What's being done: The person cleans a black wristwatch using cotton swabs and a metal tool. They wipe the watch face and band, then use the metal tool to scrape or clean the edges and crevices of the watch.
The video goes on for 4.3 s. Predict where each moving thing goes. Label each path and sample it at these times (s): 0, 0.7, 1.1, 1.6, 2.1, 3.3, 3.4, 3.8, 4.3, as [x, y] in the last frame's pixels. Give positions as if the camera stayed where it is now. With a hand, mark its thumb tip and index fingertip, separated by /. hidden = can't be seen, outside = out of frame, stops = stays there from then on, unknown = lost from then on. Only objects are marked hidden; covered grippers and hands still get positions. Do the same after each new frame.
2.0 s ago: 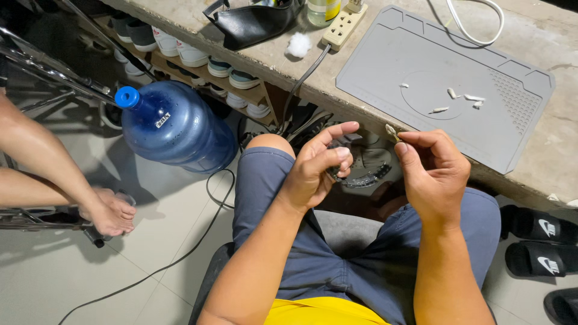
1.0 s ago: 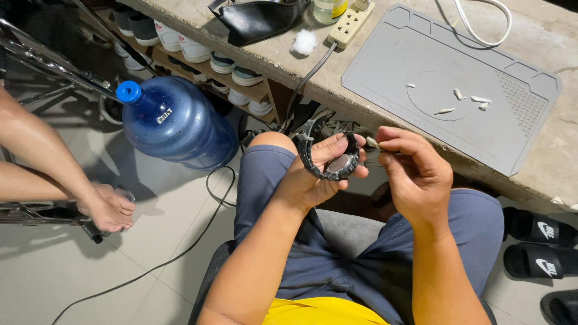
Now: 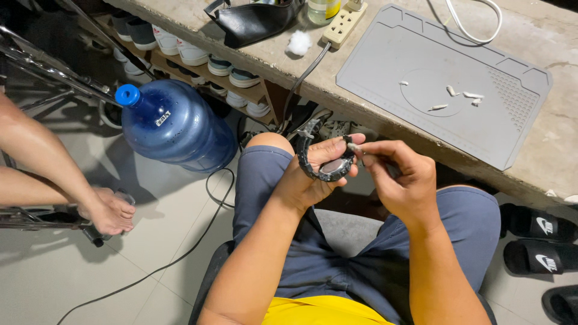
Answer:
cotton-tipped metal tool: [358, 150] [364, 140] [370, 141] [347, 153] [351, 149] [352, 146] [352, 146] [357, 143] [363, 139]
left hand: [343, 142]/[361, 138] [347, 146]/[363, 138] [329, 131]/[348, 132] [321, 128]/[350, 140] [324, 131]/[348, 141] [328, 135]/[351, 147] [324, 131]/[348, 145] [330, 134]/[351, 147] [321, 128]/[347, 141]
right hand: [364, 156]/[361, 148] [369, 147]/[367, 140] [378, 147]/[376, 140] [363, 153]/[355, 155] [361, 148]/[354, 152] [362, 147]/[357, 152] [363, 148]/[355, 150] [364, 146]/[362, 156] [376, 142]/[369, 143]

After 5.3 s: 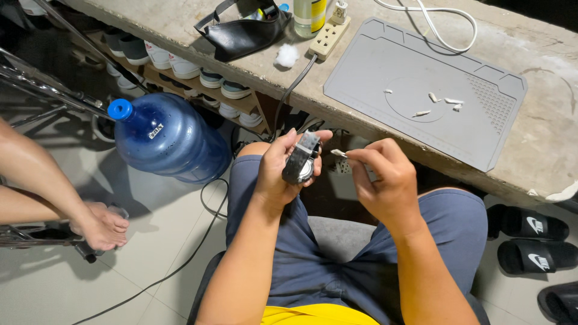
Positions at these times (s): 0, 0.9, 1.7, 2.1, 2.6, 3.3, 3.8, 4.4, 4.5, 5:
black wristwatch: [302, 160] [309, 169] [307, 173] [292, 168] [297, 150] [322, 135] [320, 155] [317, 160] [319, 159] [324, 158]
cotton-tipped metal tool: [342, 154] [337, 166] [331, 180] [329, 181] [326, 174] [354, 149] [345, 155] [335, 166] [338, 164] [327, 169]
left hand: [294, 132]/[327, 135] [318, 147]/[327, 130] [314, 153]/[310, 118] [297, 145]/[309, 136] [304, 134]/[316, 139] [326, 148]/[327, 136] [315, 134]/[314, 146] [311, 140]/[322, 144] [316, 141]/[323, 147] [315, 141]/[326, 149]
right hand: [356, 155]/[347, 156] [348, 166]/[342, 163] [343, 181]/[336, 178] [339, 181]/[334, 178] [335, 175]/[332, 171] [361, 153]/[361, 148] [351, 158]/[351, 153] [344, 163]/[342, 164] [350, 160]/[347, 162] [338, 165]/[330, 168]

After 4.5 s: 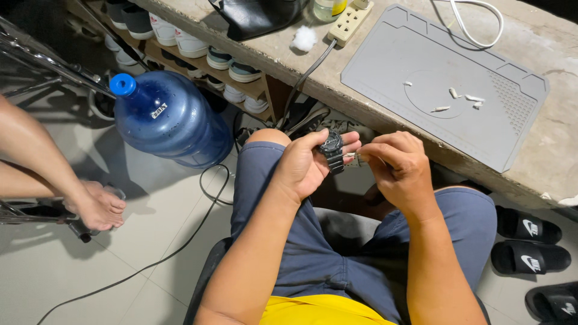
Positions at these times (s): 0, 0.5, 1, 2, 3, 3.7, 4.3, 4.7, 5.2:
cotton-tipped metal tool: [353, 155] [341, 159] [338, 160] [338, 161] [335, 163] [334, 162] [337, 160] [345, 158] [338, 163]
right hand: [366, 152]/[363, 154] [353, 156]/[345, 159] [352, 158]/[342, 162] [350, 159]/[340, 161] [345, 161]/[339, 164] [346, 161]/[338, 164] [352, 161]/[343, 161] [354, 158]/[346, 161] [350, 161]/[341, 165]

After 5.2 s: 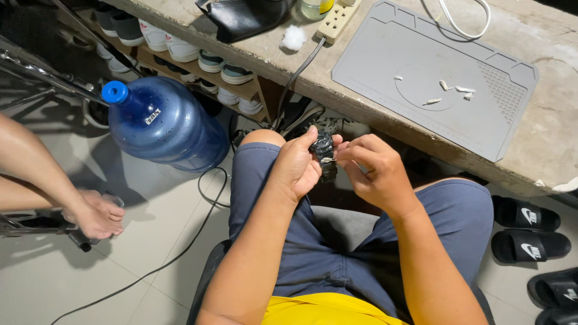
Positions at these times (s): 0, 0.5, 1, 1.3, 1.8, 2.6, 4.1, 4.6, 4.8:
black wristwatch: [323, 151] [322, 146] [341, 114] [376, 98] [426, 56] [384, 51] [388, 63] stops
cotton-tipped metal tool: [331, 160] [357, 142] [358, 142] [392, 118] [457, 50] [438, 59] [404, 70] stops
left hand: [315, 128]/[328, 137] [313, 122]/[328, 131] [328, 88]/[352, 94] [365, 75]/[382, 88] [420, 77]/[432, 13] [392, 68]/[390, 37] [394, 79]/[388, 60] stops
right hand: [343, 157]/[334, 162] [364, 145]/[360, 140] [362, 145]/[360, 139] [396, 121]/[394, 118] [459, 52]/[457, 49] [439, 65]/[447, 59] [406, 73]/[407, 71] stops

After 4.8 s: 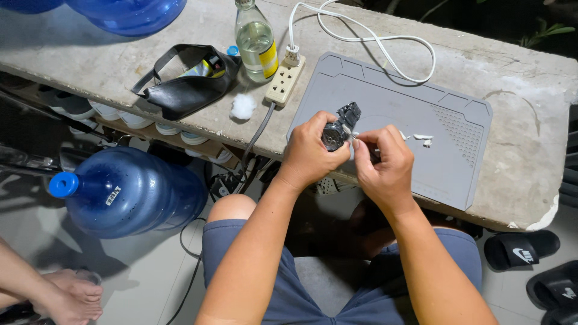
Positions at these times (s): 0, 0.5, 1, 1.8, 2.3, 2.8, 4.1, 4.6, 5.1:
black wristwatch: [337, 132] [344, 130] [325, 117] [324, 124] [328, 123] [329, 122] [329, 120] [327, 124] [337, 120]
cotton-tipped metal tool: [353, 135] [373, 134] [379, 136] [354, 135] [351, 137] [351, 137] [352, 134] [348, 129] [358, 137]
left hand: [347, 146]/[337, 125] [354, 146]/[342, 120] [354, 121]/[336, 111] [317, 119]/[336, 110] [325, 120]/[343, 112] [327, 122]/[346, 116] [327, 120]/[345, 114] [319, 114]/[342, 116] [342, 126]/[356, 121]
right hand: [358, 138]/[358, 138] [381, 139]/[377, 135] [386, 142]/[382, 138] [361, 139]/[358, 134] [359, 142]/[355, 136] [358, 139]/[353, 134] [360, 137]/[353, 134] [356, 134]/[348, 131] [370, 141]/[362, 141]

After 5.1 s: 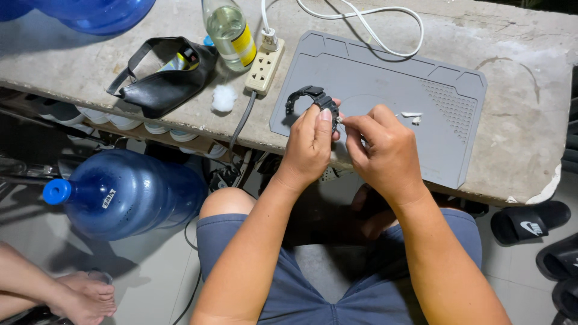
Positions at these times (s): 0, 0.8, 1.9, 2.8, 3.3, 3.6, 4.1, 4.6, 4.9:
black wristwatch: [319, 105] [318, 102] [309, 107] [303, 109] [305, 110] [308, 109] [317, 111] stops
left hand: [324, 111]/[339, 104] [327, 109]/[341, 103] [327, 105]/[330, 98] [330, 112]/[322, 101] [331, 112]/[323, 102] [316, 111]/[324, 99] [330, 130]/[333, 103] stops
right hand: [354, 124]/[346, 125] [353, 118]/[344, 118] [351, 122]/[345, 117] [341, 125]/[337, 116] [344, 122]/[338, 121] [350, 124]/[346, 120] [348, 121]/[343, 119] stops

